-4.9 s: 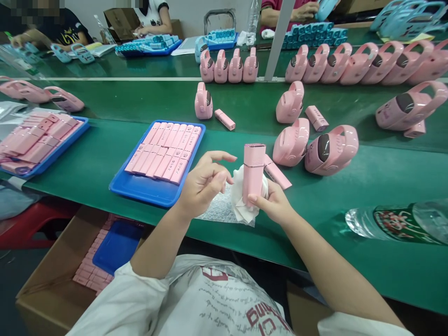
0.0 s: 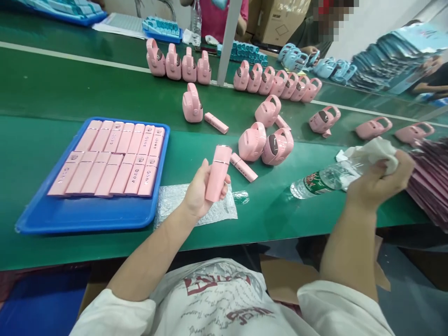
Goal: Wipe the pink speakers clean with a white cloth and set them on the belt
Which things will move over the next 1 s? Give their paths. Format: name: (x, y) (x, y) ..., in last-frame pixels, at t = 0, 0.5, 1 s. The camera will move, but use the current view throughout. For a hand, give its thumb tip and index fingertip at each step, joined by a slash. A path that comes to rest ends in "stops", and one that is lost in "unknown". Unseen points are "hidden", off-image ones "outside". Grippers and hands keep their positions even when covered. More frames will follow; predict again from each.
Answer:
white cloth: (372, 155) (316, 128) (214, 157)
left hand: (209, 156)/(227, 170) (203, 157)/(233, 168) (182, 158)/(224, 155)
right hand: (388, 160)/(379, 149) (305, 134)/(300, 149) (219, 187)/(207, 172)

